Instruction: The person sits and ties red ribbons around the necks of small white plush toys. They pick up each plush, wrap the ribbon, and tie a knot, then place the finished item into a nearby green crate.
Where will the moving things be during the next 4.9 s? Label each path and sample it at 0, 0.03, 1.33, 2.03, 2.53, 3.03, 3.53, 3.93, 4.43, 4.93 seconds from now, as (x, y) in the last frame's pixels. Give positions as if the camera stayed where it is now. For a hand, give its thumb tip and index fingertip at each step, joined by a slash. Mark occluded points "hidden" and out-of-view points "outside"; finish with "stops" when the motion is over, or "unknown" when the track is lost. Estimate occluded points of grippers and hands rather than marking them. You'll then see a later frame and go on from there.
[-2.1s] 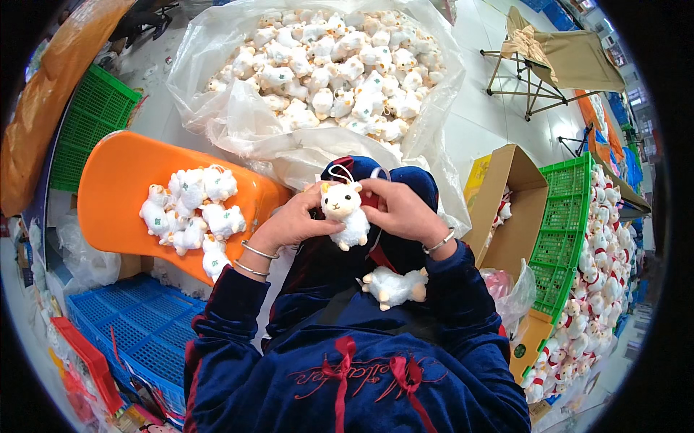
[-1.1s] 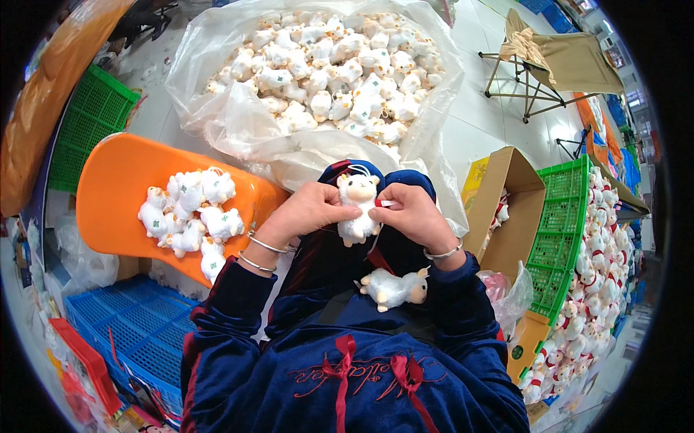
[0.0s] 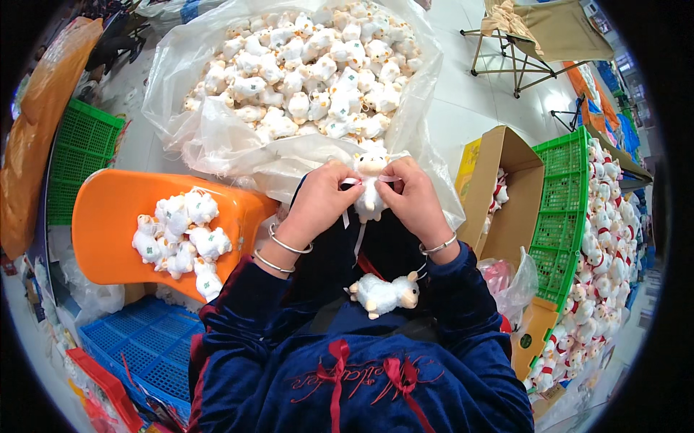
small white plush alpaca: (370, 186) (370, 185) (380, 196) (371, 190) (377, 189) (378, 191) (382, 191) (386, 208) (381, 214) (391, 212)
red bib with pale pink ribbon: (369, 181) (369, 179) (382, 172) (367, 180) (371, 167) (379, 166) (393, 170) (383, 195) (382, 195) (395, 204)
left hand: (362, 186)/(354, 184) (362, 185)/(355, 182) (389, 183)/(395, 177) (371, 182)/(370, 181) (379, 173)/(378, 174) (379, 177)/(380, 171) (381, 171)/(379, 168) (380, 189)/(374, 189) (380, 199)/(380, 194) (392, 210)/(391, 204)
right hand: (379, 183)/(386, 179) (380, 182)/(387, 177) (381, 169)/(383, 168) (379, 188)/(385, 185) (390, 166)/(385, 154) (395, 155)/(395, 161) (414, 160)/(408, 174) (395, 201)/(391, 204) (383, 197)/(388, 190) (405, 203)/(404, 199)

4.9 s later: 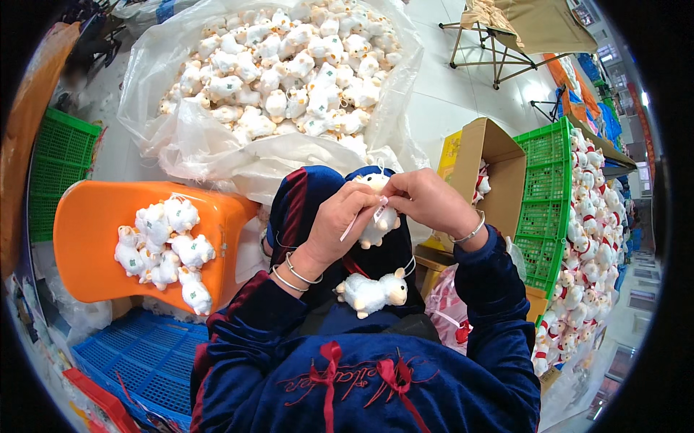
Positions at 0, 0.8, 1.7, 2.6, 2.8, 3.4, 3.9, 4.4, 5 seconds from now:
left hand: (377, 209)/(376, 202) (357, 210)/(352, 207) (372, 215)/(370, 208) (377, 208)/(378, 202) (381, 207)/(385, 198) (379, 207)/(380, 203) stops
right hand: (389, 201)/(387, 196) (385, 190)/(398, 199) (377, 209)/(380, 203) (386, 201)/(383, 205) (389, 196)/(384, 202) (401, 192)/(393, 197) (391, 214)/(391, 222) (394, 210)/(393, 213) (390, 220)/(389, 222)

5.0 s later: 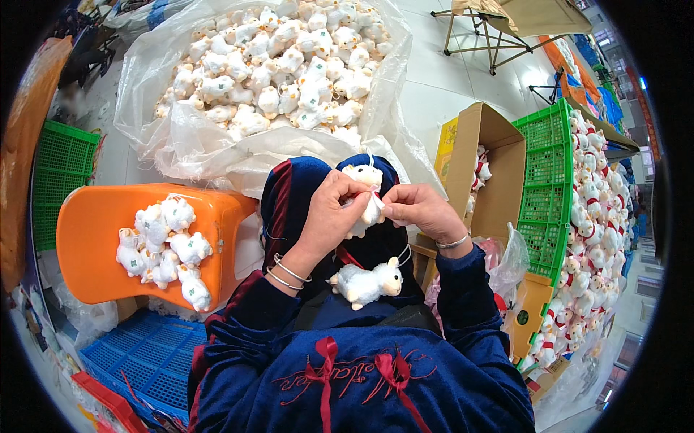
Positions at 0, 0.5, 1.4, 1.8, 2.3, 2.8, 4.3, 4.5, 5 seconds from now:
right hand: (382, 208)/(382, 211) (376, 192)/(374, 188) (373, 191)/(376, 190) (378, 188)/(380, 188) (381, 190)/(383, 194) (380, 187)/(382, 189) (376, 199)/(378, 195) stops

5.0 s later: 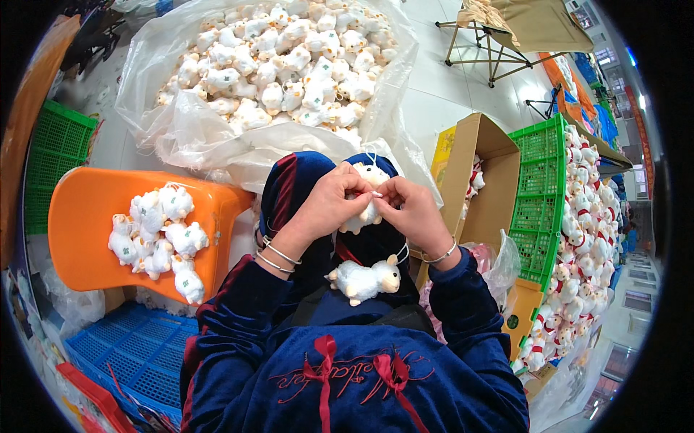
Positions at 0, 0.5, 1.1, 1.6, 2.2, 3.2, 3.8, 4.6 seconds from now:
left hand: (370, 198)/(369, 195) (368, 199)/(366, 197) (369, 201)/(371, 195) (365, 203)/(363, 198) (366, 200)/(369, 194) (361, 194)/(351, 192) (367, 199)/(357, 194) (371, 201)/(364, 200)
right hand: (375, 200)/(380, 197) (377, 202)/(381, 199) (376, 201)/(382, 198) (376, 203)/(381, 200) (376, 202)/(381, 200) (387, 201)/(387, 192) (384, 212)/(388, 209) (388, 210)/(392, 208)

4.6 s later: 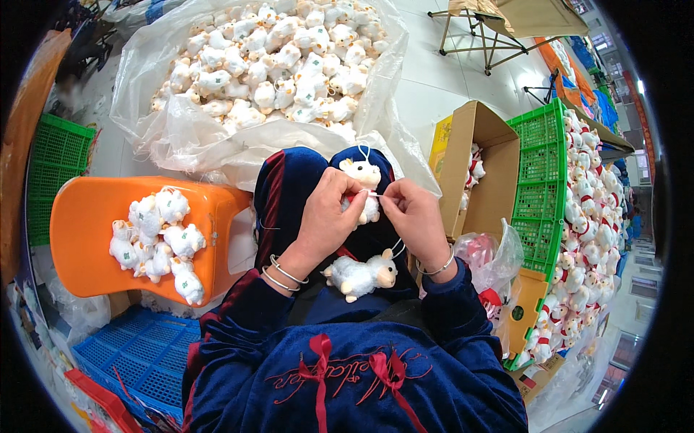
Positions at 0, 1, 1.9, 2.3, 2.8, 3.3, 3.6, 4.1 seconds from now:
left hand: (363, 195)/(355, 194) (364, 200)/(357, 200) (344, 194)/(345, 200) (354, 194)/(347, 194) stops
right hand: (382, 203)/(385, 200) (372, 200)/(373, 201) (379, 197)/(374, 196) (369, 197)/(368, 198) (373, 192)/(367, 194) (364, 196)/(365, 201) (372, 194)/(368, 197) (366, 203)/(365, 201)

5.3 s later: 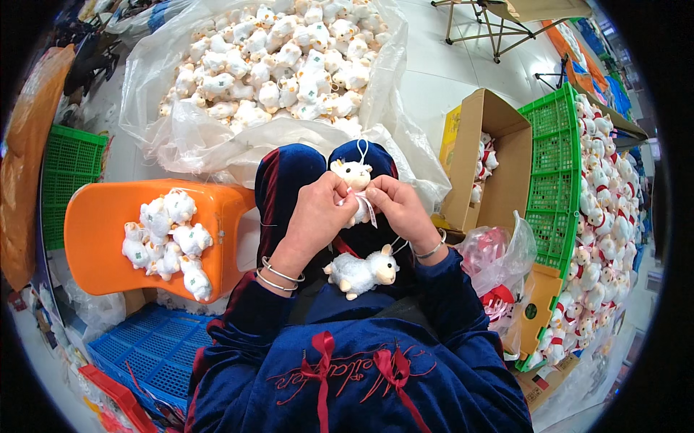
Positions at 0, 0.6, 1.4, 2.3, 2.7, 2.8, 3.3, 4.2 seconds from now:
small white plush alpaca: (355, 193) (355, 193) (352, 194) (352, 195) (349, 190) (348, 190) (348, 189) (341, 188)
red bib with pale pink ribbon: (360, 197) (360, 195) (357, 198) (356, 200) (352, 191) (350, 192) (348, 189) (342, 191)
left hand: (351, 195)/(341, 197) (350, 192)/(343, 197) (344, 192)/(344, 202) (343, 192)/(345, 204) (341, 194)/(339, 207) (341, 193)/(337, 204) (355, 188)/(339, 183) (348, 204)/(337, 178)
right hand: (366, 191)/(362, 197) (364, 197)/(361, 193) (368, 195)/(367, 196) (367, 189)/(363, 197) (381, 178)/(367, 199) (377, 179)/(365, 200) (362, 185)/(362, 195) (359, 206)/(358, 184)

